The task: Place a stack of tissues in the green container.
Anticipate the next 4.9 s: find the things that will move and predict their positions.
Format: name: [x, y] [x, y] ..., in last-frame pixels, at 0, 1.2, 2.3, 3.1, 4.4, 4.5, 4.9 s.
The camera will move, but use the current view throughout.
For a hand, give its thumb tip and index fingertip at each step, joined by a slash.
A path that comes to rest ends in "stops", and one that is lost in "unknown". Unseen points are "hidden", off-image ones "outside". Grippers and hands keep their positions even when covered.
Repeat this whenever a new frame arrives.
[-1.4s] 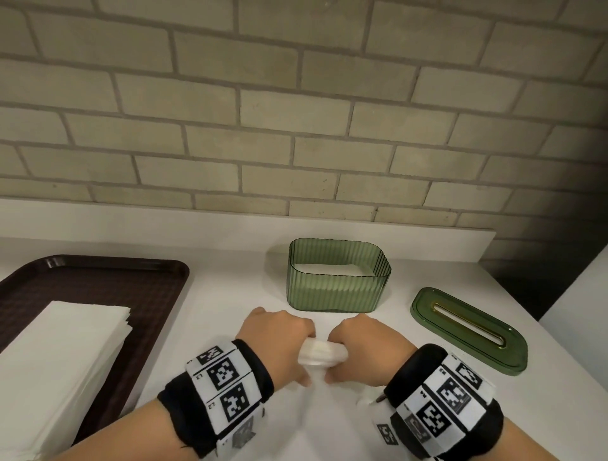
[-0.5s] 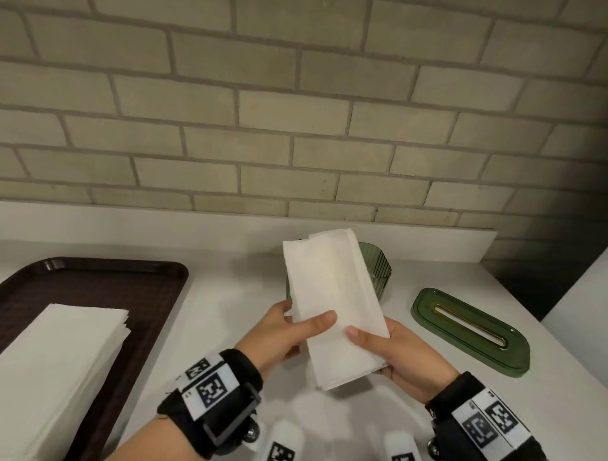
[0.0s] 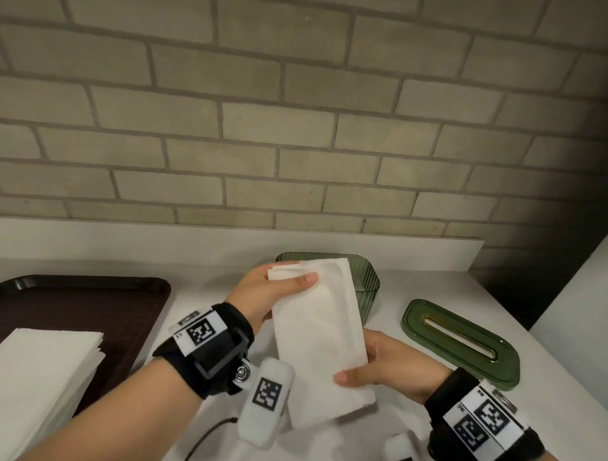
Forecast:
stack of white tissues: [321, 340] [329, 266] [323, 281] [307, 278] stops
stack of white tissues: [40, 385] [40, 385] hidden hidden outside outside outside
left hand: [317, 279]/[312, 271] [309, 261]/[270, 235] [293, 285]/[303, 284] [273, 262]/[280, 238] outside outside outside
right hand: [335, 378]/[320, 344] [351, 258]/[361, 255] [340, 286]/[325, 271] [355, 259]/[343, 252] [36, 360]/[74, 307] [28, 367]/[75, 307] [15, 385]/[40, 366]

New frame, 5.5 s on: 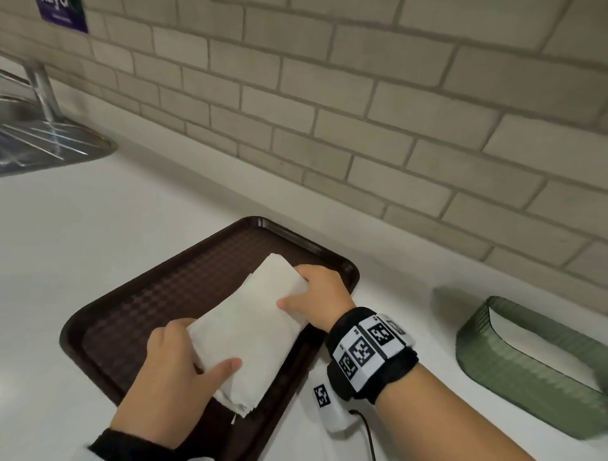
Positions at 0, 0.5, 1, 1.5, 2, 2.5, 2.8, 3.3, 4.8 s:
stack of white tissues: [249, 331] [253, 333] [270, 332] [272, 338] [405, 374] outside outside outside outside
left hand: [239, 362]/[204, 325] [250, 357]/[216, 323] [265, 357]/[248, 328] [258, 398]/[232, 352] [380, 441]/[350, 385] outside/[549, 453] outside outside outside/[567, 446]
right hand: [279, 299]/[284, 289] [277, 301]/[282, 290] [308, 306]/[299, 281] [309, 325]/[300, 290] [446, 391]/[449, 361] outside outside outside outside

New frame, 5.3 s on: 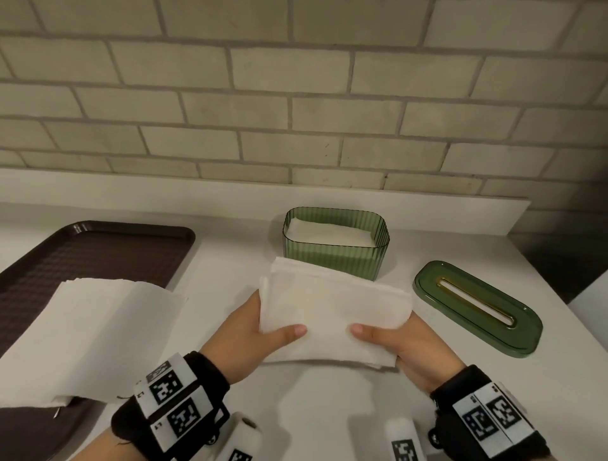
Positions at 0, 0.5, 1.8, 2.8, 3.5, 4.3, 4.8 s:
stack of white tissues: [333, 314] [342, 320] [338, 308] [347, 315] [347, 315] [347, 297] [324, 266]
left hand: [310, 328]/[294, 290] [328, 343]/[305, 290] [310, 307]/[295, 275] [345, 335]/[332, 267] [356, 301]/[335, 278] [365, 324]/[332, 268] [323, 261]/[323, 247]
right hand: [352, 331]/[346, 301] [365, 340]/[367, 301] [370, 317]/[371, 290] [366, 305]/[364, 275] [358, 323]/[356, 280] [346, 325]/[350, 292] [361, 305]/[367, 278]

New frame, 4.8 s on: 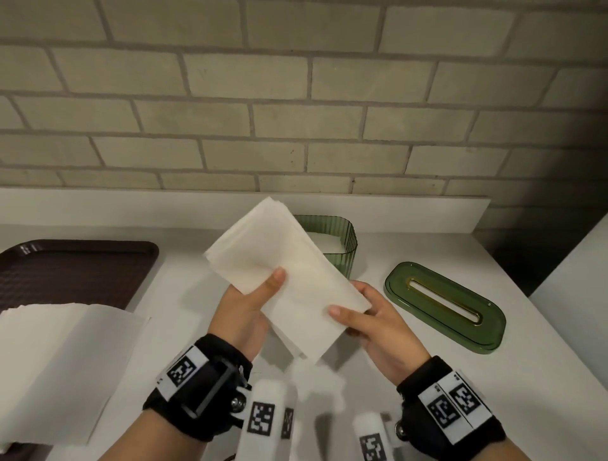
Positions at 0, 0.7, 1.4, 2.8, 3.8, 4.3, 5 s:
stack of white tissues: [288, 278] [315, 317] [316, 300] [318, 307] [313, 292] [279, 297] [310, 314]
left hand: [285, 273]/[287, 257] [299, 343]/[279, 275] [293, 313]/[272, 291] [296, 369]/[258, 274] [260, 304]/[278, 272] [291, 338]/[299, 284] [283, 329]/[268, 293]
right hand: [325, 317]/[333, 286] [340, 325]/[336, 294] [335, 309]/[344, 283] [343, 329]/[337, 308] [343, 289]/[325, 291] [318, 303]/[292, 302] [333, 333]/[341, 303]

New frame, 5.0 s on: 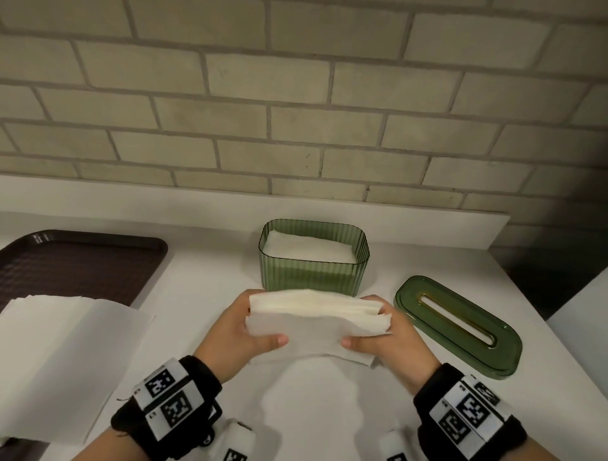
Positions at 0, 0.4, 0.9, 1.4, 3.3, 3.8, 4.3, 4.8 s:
stack of white tissues: [317, 325] [321, 338] [315, 258] [312, 234] [316, 238] [318, 240] [320, 240] [310, 242]
left hand: [290, 340]/[276, 301] [299, 365]/[285, 326] [278, 236]/[275, 240] [278, 221]/[276, 222] [307, 248]/[295, 235] [314, 249]/[304, 243] [317, 245]/[296, 232] [314, 244]/[306, 227]
right hand: [341, 347]/[350, 316] [348, 369]/[347, 332] [350, 270]/[344, 253] [338, 230]/[356, 229] [326, 256]/[337, 234] [324, 255]/[337, 244] [327, 252]/[335, 245] [356, 255]/[363, 233]

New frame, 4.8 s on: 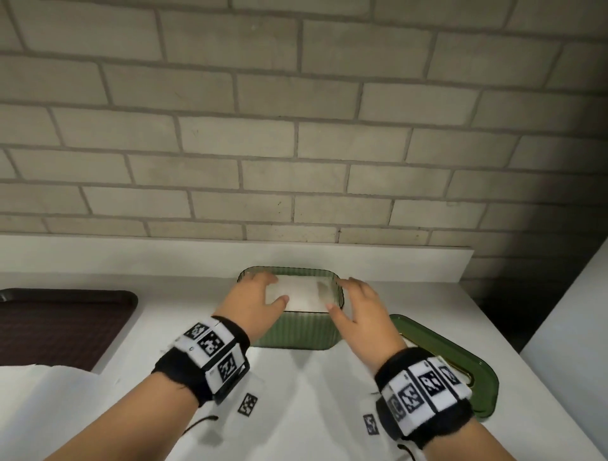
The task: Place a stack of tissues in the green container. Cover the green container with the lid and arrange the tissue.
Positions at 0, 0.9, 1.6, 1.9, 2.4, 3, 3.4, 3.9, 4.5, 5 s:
green ribbed container: [293, 314] [293, 314] [293, 314] [293, 314] [283, 322] [289, 326] [288, 329] [289, 328] [283, 336] [292, 345]
green slotted lid: [448, 361] [425, 361] [328, 272] [281, 285] [276, 285] [285, 285] [284, 287] [284, 289] [281, 296] [284, 300]
left hand: [286, 292]/[278, 274] [250, 365]/[251, 348] [243, 362]/[242, 345] [243, 362]/[243, 345] [274, 296]/[248, 246] [277, 313]/[257, 258] [277, 315]/[256, 261] [278, 317]/[254, 262] [291, 324]/[259, 274] [301, 326]/[252, 284]
right hand: [327, 301]/[334, 277] [420, 403]/[424, 360] [341, 309]/[328, 268] [299, 318]/[284, 285] [282, 321]/[299, 264] [290, 308]/[316, 267] [287, 320]/[313, 268] [295, 304]/[312, 276] [310, 288]/[324, 279] [310, 299]/[325, 285]

